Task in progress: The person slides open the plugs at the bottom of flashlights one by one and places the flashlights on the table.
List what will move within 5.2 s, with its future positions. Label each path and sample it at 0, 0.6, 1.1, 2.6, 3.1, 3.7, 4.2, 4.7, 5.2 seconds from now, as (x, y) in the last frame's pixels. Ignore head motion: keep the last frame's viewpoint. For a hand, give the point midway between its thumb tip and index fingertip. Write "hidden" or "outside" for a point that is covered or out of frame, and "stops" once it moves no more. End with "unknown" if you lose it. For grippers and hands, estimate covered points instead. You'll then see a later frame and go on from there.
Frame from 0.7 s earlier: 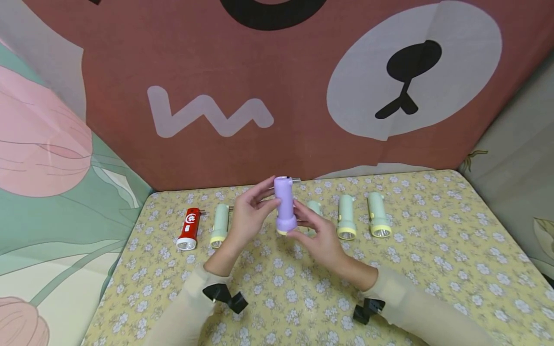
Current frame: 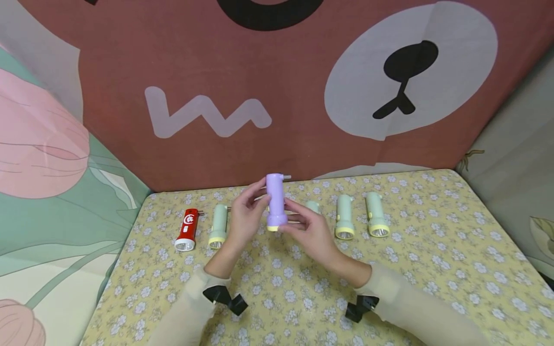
purple flashlight: (276, 202) (265, 206) (257, 210) (251, 219) stops
left hand: (271, 188) (261, 192) (252, 197) (246, 210) (246, 211) (245, 211) (245, 212) (244, 211) (245, 207)
right hand: (283, 213) (271, 215) (262, 218) (255, 224) (255, 224) (255, 225) (255, 225) (255, 225) (259, 220)

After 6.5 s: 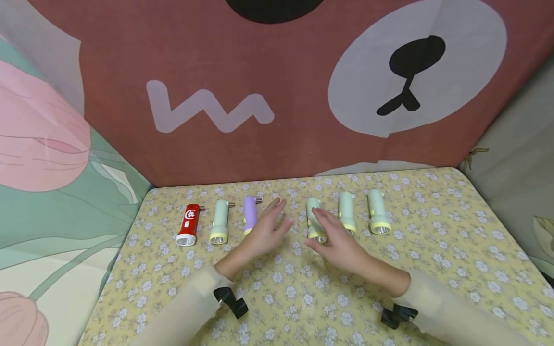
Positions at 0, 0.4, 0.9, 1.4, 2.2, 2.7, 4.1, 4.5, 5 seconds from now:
mint green flashlight: (314, 218) (314, 218) (314, 218) (314, 219) (311, 214) (308, 212) (300, 212) stops
left hand: (291, 209) (302, 207) (310, 206) (312, 209) (310, 203) (307, 201) (298, 195) stops
right hand: (312, 224) (317, 227) (317, 230) (318, 227) (315, 221) (312, 221) (306, 218) stops

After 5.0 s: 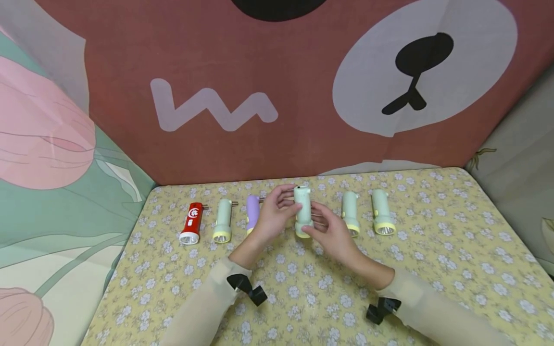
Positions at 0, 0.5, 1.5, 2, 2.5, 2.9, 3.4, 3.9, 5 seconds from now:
right hand: (308, 214) (307, 213) (308, 217) (307, 218) (306, 221) (303, 222) stops

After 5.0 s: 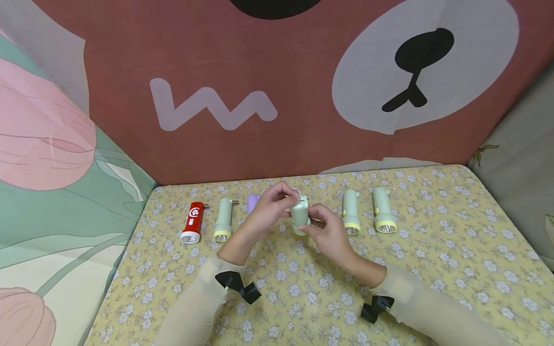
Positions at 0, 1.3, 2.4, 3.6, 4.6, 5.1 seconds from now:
mint green flashlight: (299, 214) (298, 219) (300, 211) (297, 208) (296, 198) (297, 193)
left hand: (300, 199) (301, 202) (302, 197) (297, 192) (291, 176) (291, 179)
right hand: (302, 222) (300, 223) (303, 218) (300, 214) (303, 213) (303, 208)

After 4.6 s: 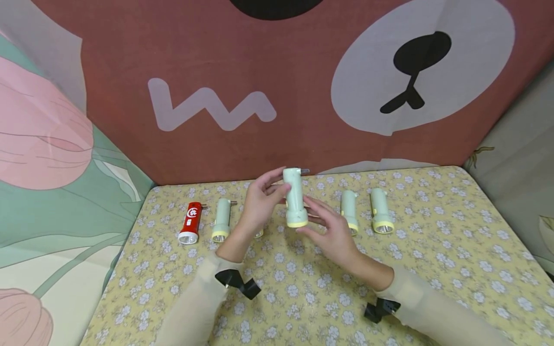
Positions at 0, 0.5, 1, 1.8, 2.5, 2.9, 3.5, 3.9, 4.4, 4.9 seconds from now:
mint green flashlight: (294, 198) (296, 193) (294, 193) (288, 208) stops
left hand: (290, 177) (290, 180) (289, 183) (284, 198) stops
right hand: (302, 213) (301, 209) (300, 206) (293, 217) stops

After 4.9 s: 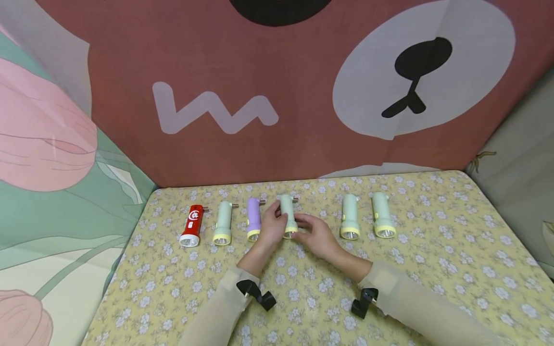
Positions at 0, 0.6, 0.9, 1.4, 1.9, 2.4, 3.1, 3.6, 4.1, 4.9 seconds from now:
left hand: (285, 206) (286, 206) (286, 205) (288, 199) (302, 198) (323, 199) (343, 195) (348, 196) (351, 202) (351, 203)
right hand: (294, 224) (293, 223) (294, 223) (297, 225) (311, 228) (334, 226) (352, 222) stops

